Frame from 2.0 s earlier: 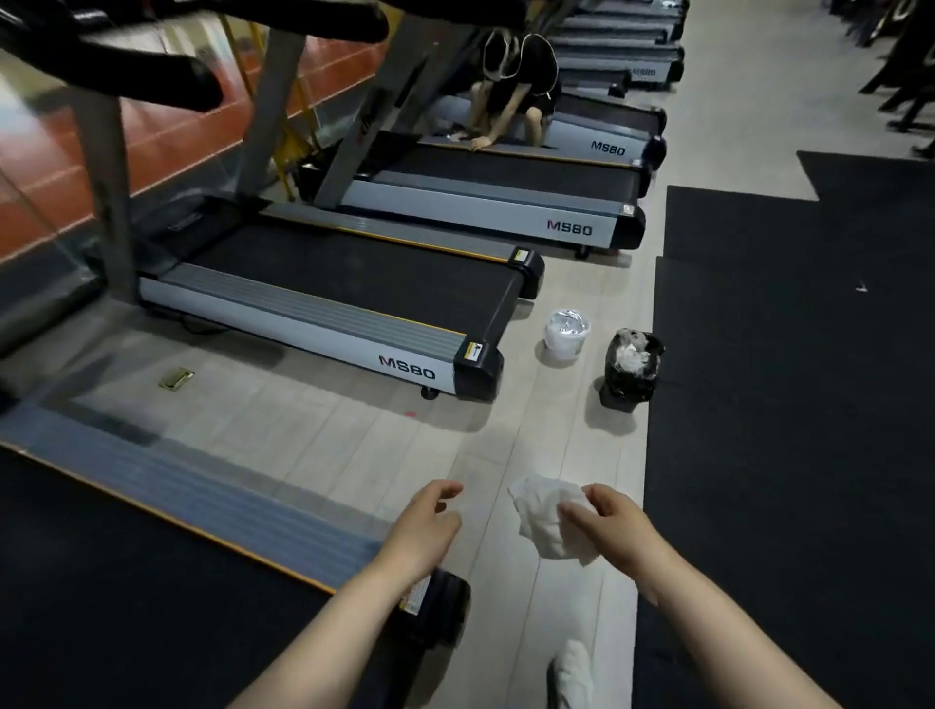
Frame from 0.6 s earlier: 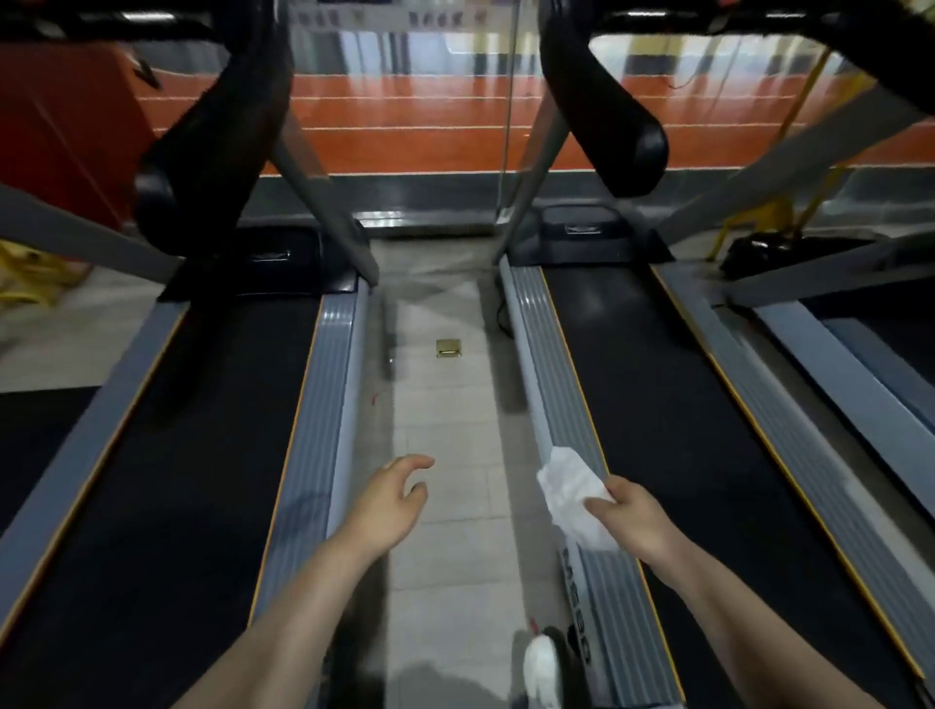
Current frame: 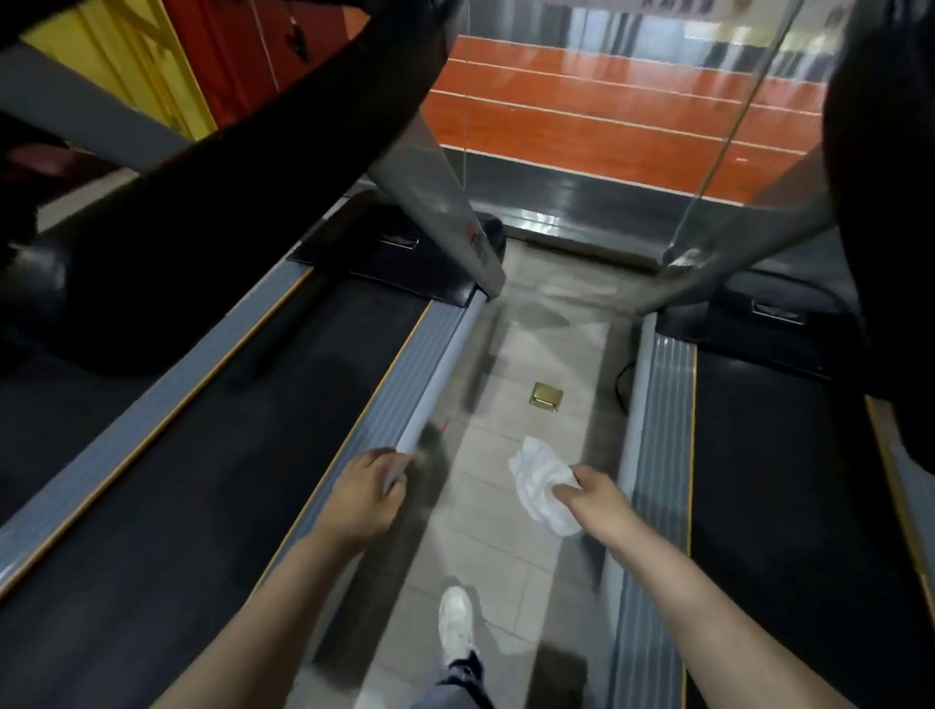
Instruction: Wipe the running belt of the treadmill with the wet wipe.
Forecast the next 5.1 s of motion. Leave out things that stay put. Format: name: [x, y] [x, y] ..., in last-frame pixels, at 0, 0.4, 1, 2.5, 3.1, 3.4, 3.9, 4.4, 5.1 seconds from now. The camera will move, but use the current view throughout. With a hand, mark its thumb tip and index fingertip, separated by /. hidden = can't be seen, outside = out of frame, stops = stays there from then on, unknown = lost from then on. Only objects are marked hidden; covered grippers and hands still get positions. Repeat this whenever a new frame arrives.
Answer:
white wet wipe: [542, 484] [531, 348] [503, 277] [441, 305] [429, 322] [396, 367] [444, 313] [387, 394] [383, 405]
left hand: [397, 482]/[407, 478] [428, 331]/[428, 347] [443, 303]/[437, 301] [410, 383]/[391, 384] [391, 431]/[355, 444] [383, 435]/[353, 445] [375, 445]/[352, 445] [376, 445]/[353, 445] [350, 486]/[330, 492]
right hand: [563, 488]/[551, 491] [547, 345]/[536, 346] [512, 274]/[506, 280] [440, 319]/[439, 305] [429, 337]/[430, 327] [399, 388]/[394, 369] [438, 328]/[444, 315] [399, 407]/[384, 395] [390, 420]/[376, 407]

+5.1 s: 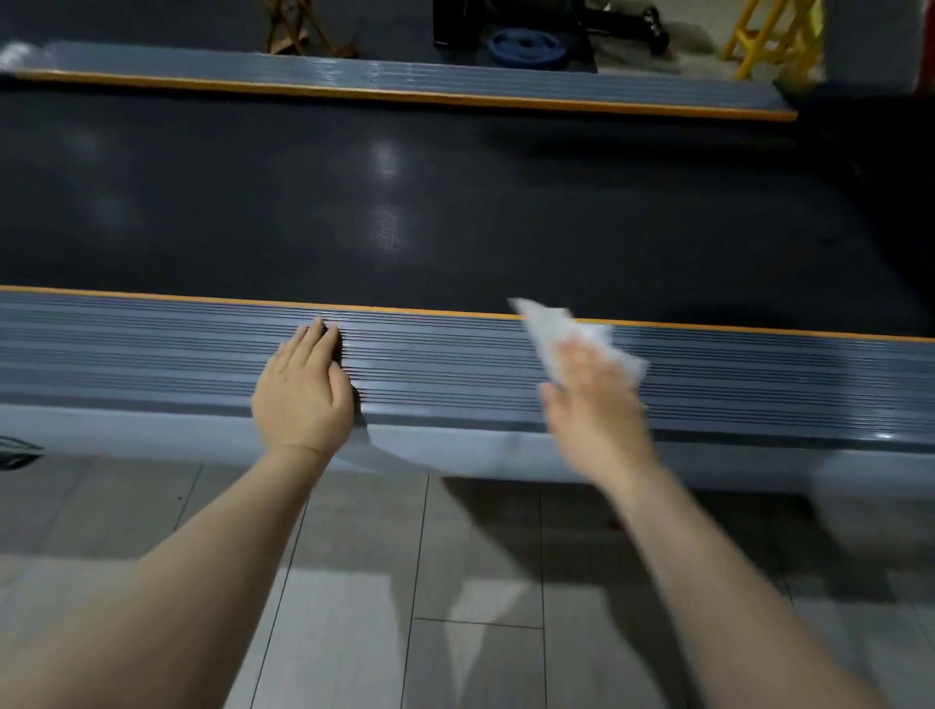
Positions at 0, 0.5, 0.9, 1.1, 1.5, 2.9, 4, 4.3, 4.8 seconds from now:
white wet wipe: [576, 345] [417, 329] [440, 360] [397, 375] [406, 402] [555, 454] [684, 474] [773, 418] [843, 490]
left hand: [335, 360]/[330, 332] [325, 370]/[323, 323] [332, 373]/[332, 334] [328, 376]/[335, 332] [333, 374]/[341, 337] [377, 378]/[375, 337] [649, 382]/[680, 361] [652, 383]/[681, 363] [780, 393]/[798, 386]
right hand: [548, 382]/[563, 334] [398, 378]/[407, 324] [400, 406]/[421, 352] [400, 435]/[384, 382] [438, 445]/[387, 421] [629, 475]/[586, 447] [674, 527]/[683, 474] [728, 460]/[783, 433] [857, 439]/[786, 458]

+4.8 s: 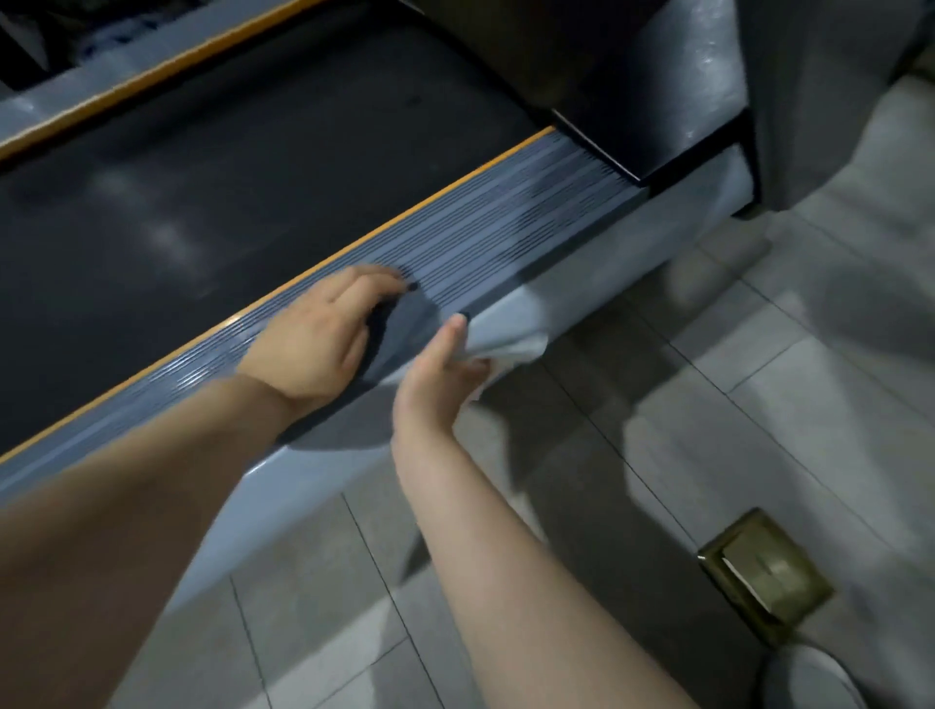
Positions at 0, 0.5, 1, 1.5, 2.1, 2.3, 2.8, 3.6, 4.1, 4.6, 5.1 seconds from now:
white wet wipe: [504, 352] [572, 328] [600, 324] [668, 250] [706, 189] [727, 208] [752, 194] [743, 151] [749, 203] [692, 260] [529, 367]
left hand: [354, 318]/[391, 290] [429, 285]/[454, 248] [432, 283]/[456, 246] [578, 188]/[583, 155] [622, 209]/[646, 148] [627, 208]/[652, 148] [626, 206]/[652, 147] [622, 210]/[647, 150] [624, 208]/[648, 149] [621, 208]/[644, 149] [617, 212]/[637, 155]
right hand: [456, 310]/[469, 346] [560, 290]/[543, 327] [587, 292]/[574, 310] [650, 231]/[637, 252] [672, 201]/[693, 200] [708, 203]/[707, 221] [723, 186]/[752, 178] [691, 153]/[712, 142] [714, 184]/[720, 202] [672, 236]/[645, 244] [511, 376]/[507, 358]

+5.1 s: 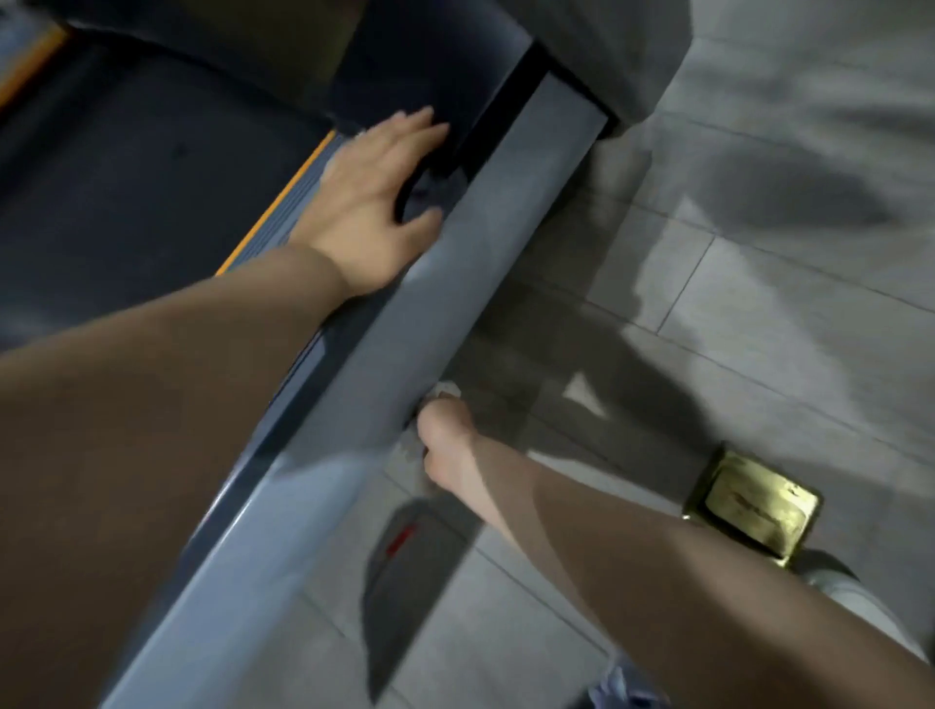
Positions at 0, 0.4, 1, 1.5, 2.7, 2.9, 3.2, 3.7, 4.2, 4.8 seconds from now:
white wet wipe: [443, 390] [347, 557] outside outside outside outside outside outside outside outside
left hand: [438, 210]/[439, 130] [160, 405]/[176, 356] outside outside outside outside outside outside outside outside
right hand: [425, 409]/[416, 390] [352, 538]/[336, 538] outside outside outside outside outside outside outside outside

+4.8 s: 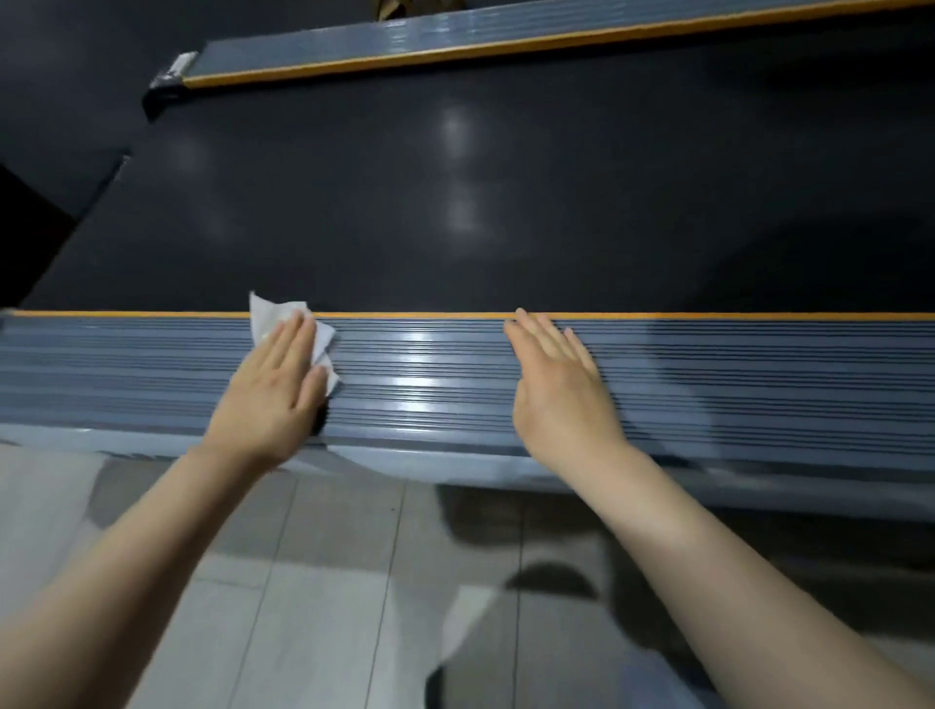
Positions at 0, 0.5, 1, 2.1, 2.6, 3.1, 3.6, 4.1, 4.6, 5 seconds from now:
white wet wipe: [291, 333] [316, 334] [259, 331] [3, 337] outside outside outside outside outside outside
left hand: [325, 363]/[303, 326] [324, 382]/[325, 330] [260, 381]/[276, 329] [1, 376]/[25, 335] outside/[3, 311] outside outside outside outside outside/[10, 415]
right hand: [535, 369]/[515, 303] [535, 368]/[556, 321] [397, 355]/[398, 307] [39, 385]/[82, 324] [26, 378]/[76, 321] [23, 379]/[78, 323] [24, 380]/[86, 329] [21, 378]/[89, 329] outside outside

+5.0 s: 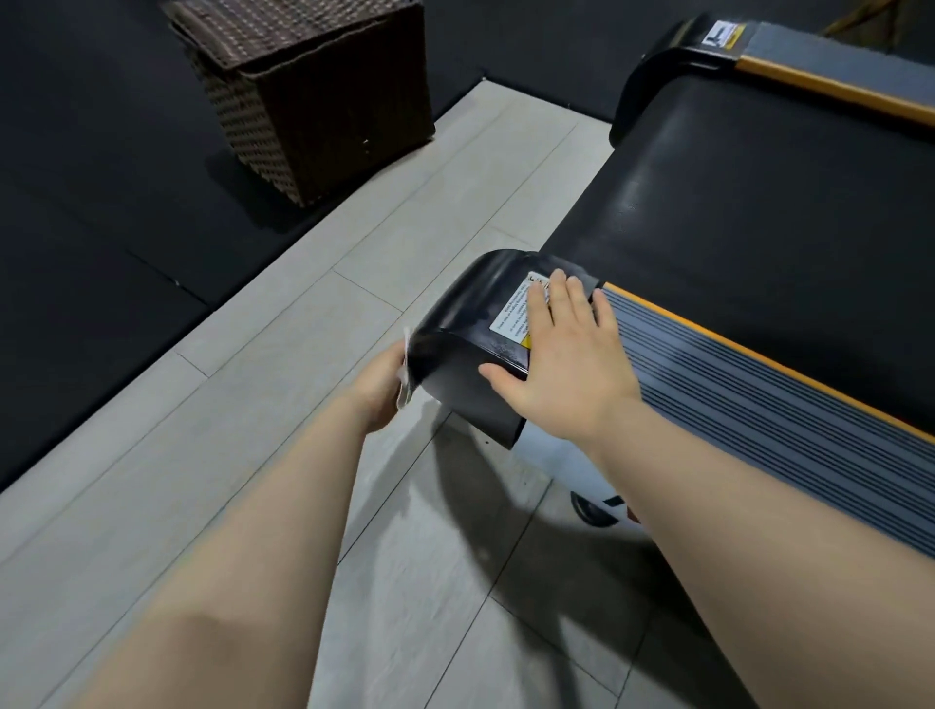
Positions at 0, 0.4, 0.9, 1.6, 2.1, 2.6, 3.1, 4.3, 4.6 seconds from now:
white wet wipe: [405, 368] [438, 294] [428, 363] [469, 392] [478, 397] [537, 433] [580, 498] [607, 486] [627, 521]
left hand: [416, 332]/[443, 356] [455, 280]/[473, 291] [445, 363]/[411, 342] [502, 397]/[454, 381] [518, 409]/[479, 376] [583, 431]/[525, 413] [605, 476]/[561, 457] [623, 475]/[637, 447] [661, 514]/[607, 482]
right hand: [485, 358]/[541, 277] [483, 359]/[539, 276] [485, 353]/[540, 277] [520, 327]/[542, 282] [593, 323]/[567, 291] [785, 476]/[791, 412] [912, 534]/[887, 475] outside outside

